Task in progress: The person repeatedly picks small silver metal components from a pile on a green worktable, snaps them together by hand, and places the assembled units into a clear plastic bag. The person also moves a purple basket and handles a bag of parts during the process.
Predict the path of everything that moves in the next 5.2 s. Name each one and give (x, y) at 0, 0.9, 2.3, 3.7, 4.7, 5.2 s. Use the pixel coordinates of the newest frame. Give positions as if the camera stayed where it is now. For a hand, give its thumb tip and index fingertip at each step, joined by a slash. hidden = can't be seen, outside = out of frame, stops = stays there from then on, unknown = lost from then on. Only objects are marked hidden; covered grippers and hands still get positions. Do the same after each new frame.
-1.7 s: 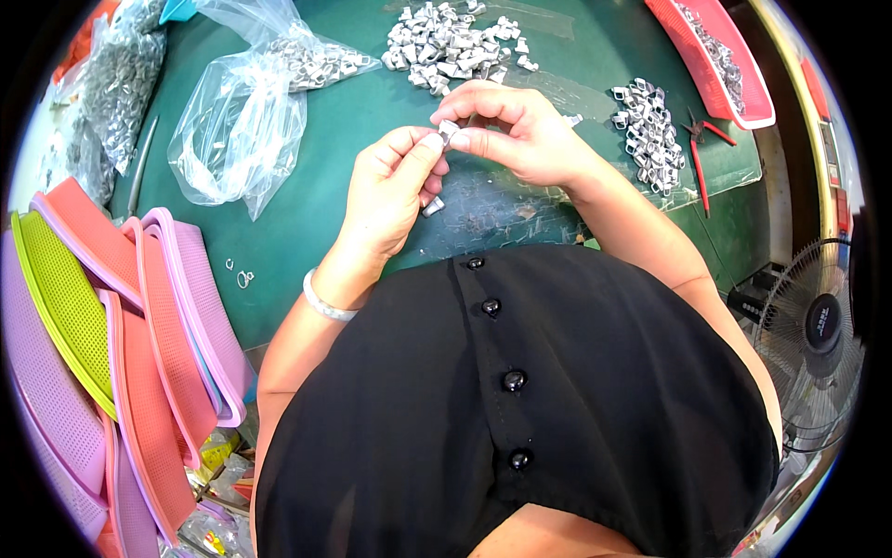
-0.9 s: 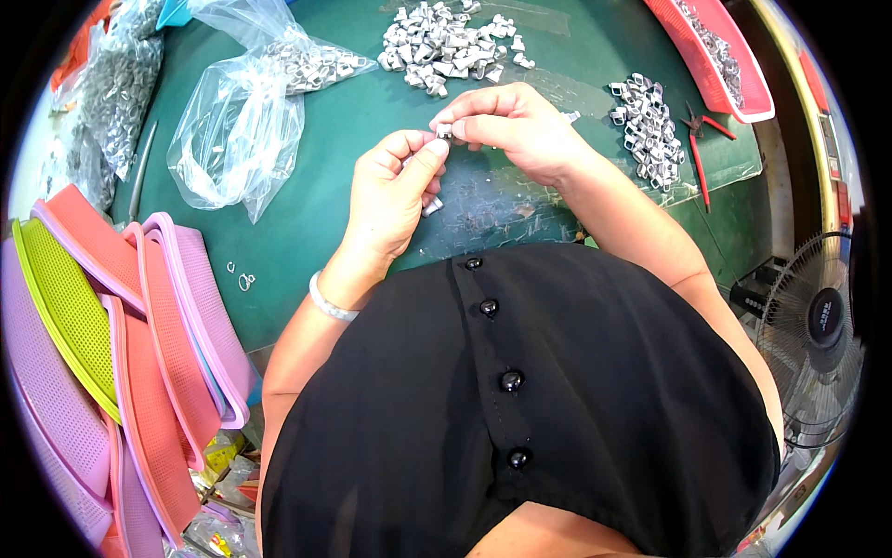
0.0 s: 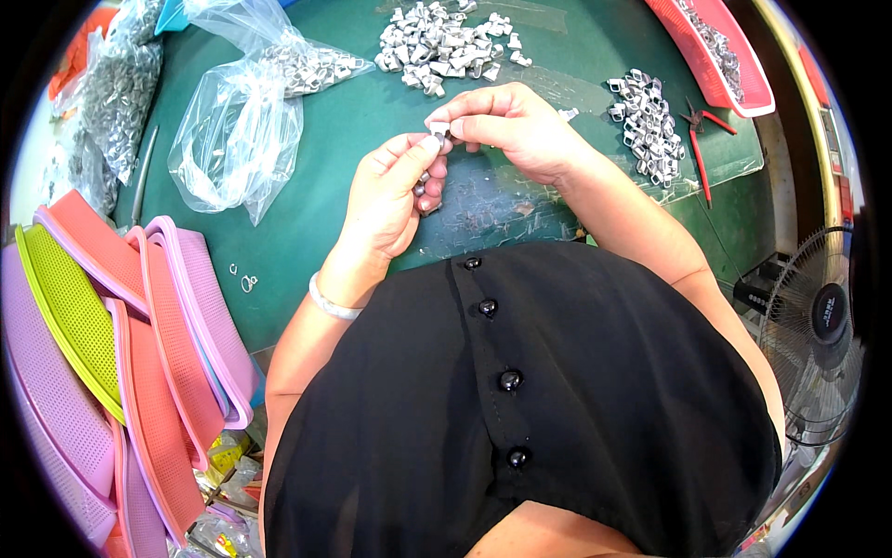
small silver metal clasp: (439, 131) (438, 133) (407, 173) hidden hidden hidden
small silver metal clasp: hidden hidden (461, 157) (445, 130) (446, 124) (438, 128)
handful of silver metal clasps: (421, 184) hidden hidden (400, 159) stops
left hand: (431, 139)/(444, 149) (434, 142)/(439, 139) (404, 185)/(408, 177) (451, 147)/(442, 124) (449, 142)/(443, 121) (441, 144)/(439, 123)
right hand: (455, 130)/(432, 125) (453, 139)/(434, 134) (466, 150)/(449, 156) (459, 132)/(445, 126) (455, 136)/(441, 133) (449, 138)/(436, 136)

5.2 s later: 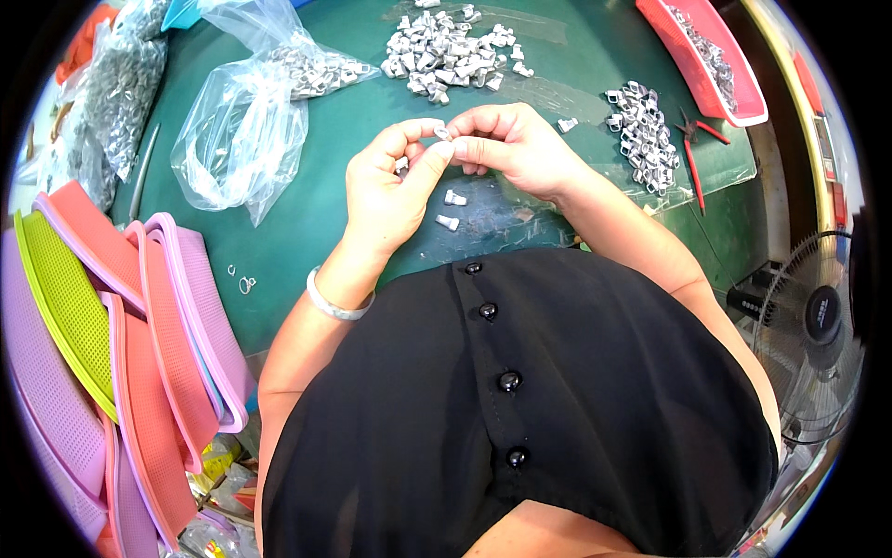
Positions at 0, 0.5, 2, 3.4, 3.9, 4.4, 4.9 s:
small silver metal clasp: (443, 134) (445, 139) (438, 140) (442, 152) (447, 149) (452, 143) (456, 142)
handful of silver metal clasps: (401, 166) (404, 170) hidden (420, 189) (425, 185) (426, 181) (422, 175)
left hand: (446, 149)/(444, 129) (449, 157)/(443, 129) (426, 139)/(431, 139) (430, 141)/(441, 166) (431, 141)/(444, 161) (433, 143)/(437, 139) (411, 136)/(440, 136)
right hand: (453, 145)/(440, 142) (457, 145)/(447, 133) (458, 147)/(445, 132) (458, 150)/(445, 140) (464, 146)/(449, 135) (467, 148)/(450, 133) (471, 145)/(457, 132)

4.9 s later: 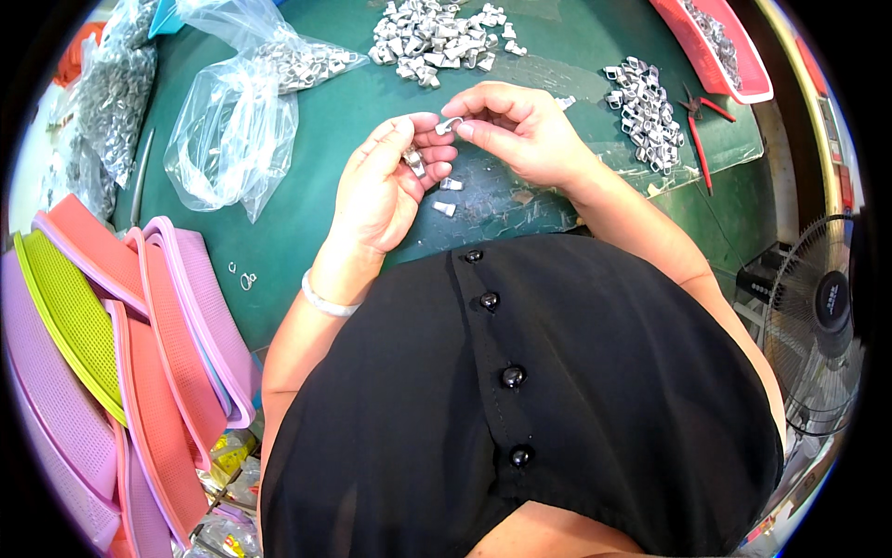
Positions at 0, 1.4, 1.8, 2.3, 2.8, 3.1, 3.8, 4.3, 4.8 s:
handful of silver metal clasps: (414, 162) hidden (401, 150) (387, 141) (395, 151) (393, 153) (383, 146) (377, 141) hidden
left hand: (400, 122)/(431, 121) (435, 140)/(438, 123) (386, 118)/(401, 120) (397, 109)/(400, 97) (401, 110)/(407, 112) (404, 113)/(405, 113) (394, 110)/(397, 110) (391, 112)/(397, 114) (403, 117)/(422, 122)
right hand: (463, 128)/(448, 115) (461, 139)/(446, 113) (472, 90)/(469, 74) (436, 86)/(441, 73) (426, 116)/(429, 102) (423, 120)/(423, 107) (414, 112)/(417, 110) (428, 113)/(427, 109) (431, 122)/(434, 107)

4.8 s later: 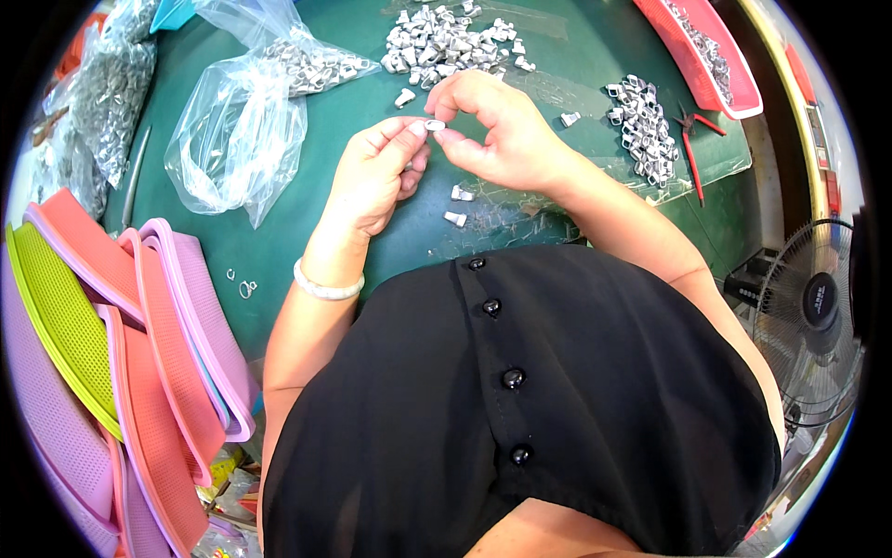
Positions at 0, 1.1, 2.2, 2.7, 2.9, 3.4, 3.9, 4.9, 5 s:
handful of silver metal clasps: hidden hidden hidden (409, 180) (412, 175) (413, 174) (414, 173) (403, 149) (404, 149)
left hand: (418, 127)/(436, 132) (415, 126)/(432, 128) (425, 137)/(436, 125) (422, 137)/(443, 142) (419, 133)/(441, 143) (421, 133)/(441, 145) (421, 132)/(442, 143) (432, 142)/(429, 127) (432, 143)/(430, 126)

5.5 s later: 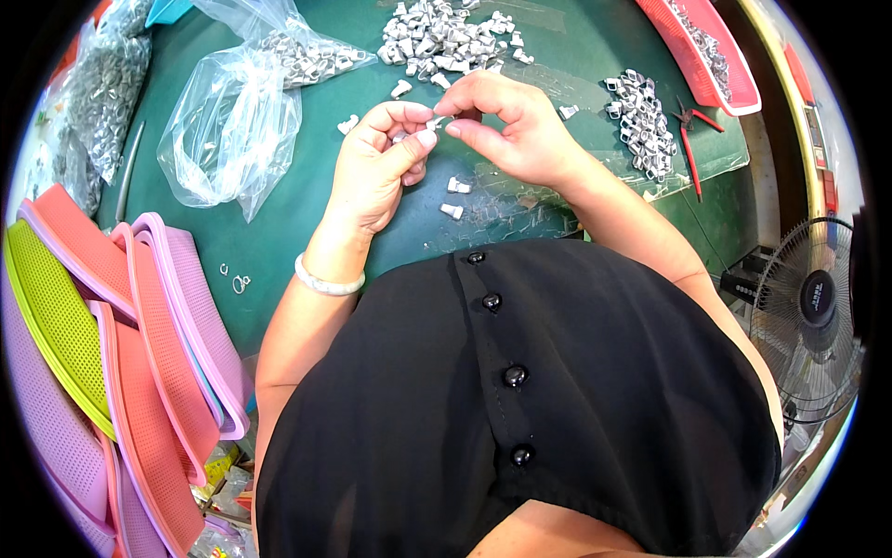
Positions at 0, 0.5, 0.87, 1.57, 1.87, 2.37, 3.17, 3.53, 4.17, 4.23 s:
small silver metal clasp: (433, 124) (432, 115) (426, 118) (427, 119) (428, 119) (411, 104) (400, 105) hidden hidden hidden
handful of silver metal clasps: (399, 141) hidden hidden hidden hidden hidden (389, 161) (387, 143) (347, 148) (351, 152)
right hand: (456, 126)/(447, 113) (445, 113)/(434, 102) (449, 107)/(428, 102) (448, 115)/(422, 109) (446, 117)/(421, 107) (439, 114)/(421, 93) (435, 119)/(421, 104) (466, 84)/(454, 69) (420, 88)/(408, 75) (420, 89)/(410, 76)

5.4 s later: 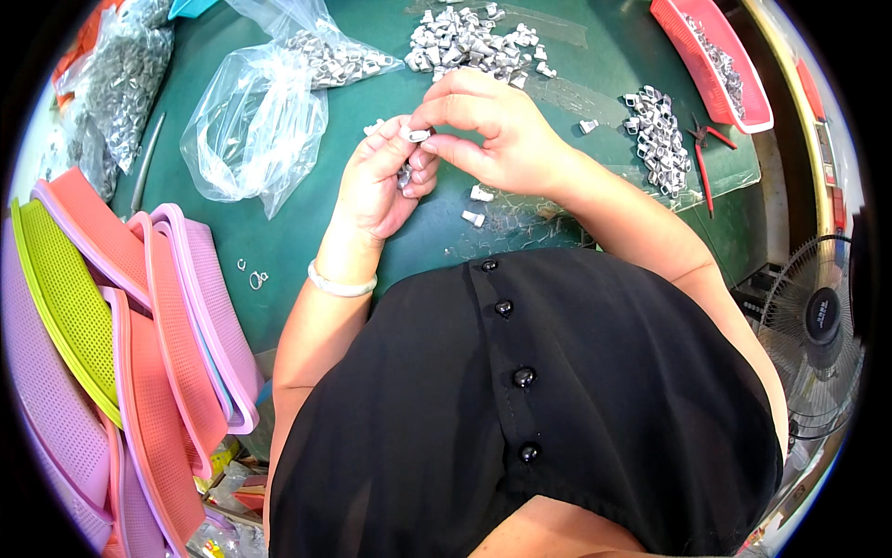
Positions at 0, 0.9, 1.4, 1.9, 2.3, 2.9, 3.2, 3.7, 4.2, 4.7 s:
small silver metal clasp: (415, 135) (435, 123) (442, 121) (447, 123) (438, 129) hidden hidden hidden hidden hidden
small silver metal clasp: (372, 128) hidden hidden hidden hidden (372, 129) (378, 137) (421, 141) (436, 141) (439, 141)
handful of silver metal clasps: (404, 174) hidden hidden hidden hidden (339, 203) (363, 192) (401, 186) (411, 186) hidden
left hand: (406, 127)/(422, 133) (415, 124)/(430, 127) (422, 127)/(431, 115) (426, 125)/(433, 127) (413, 125)/(423, 131) (320, 180)/(331, 169) (356, 154)/(369, 150) (403, 142)/(416, 138) (414, 144)/(427, 141) (428, 154)/(429, 138)
right hand: (436, 143)/(422, 124) (455, 123)/(442, 112) (456, 123)/(445, 111) (460, 107)/(449, 109) (451, 116)/(443, 119) (389, 124)/(380, 110) (396, 135)/(397, 135) (433, 136)/(432, 140) (448, 132)/(440, 139) (455, 138)/(443, 133)

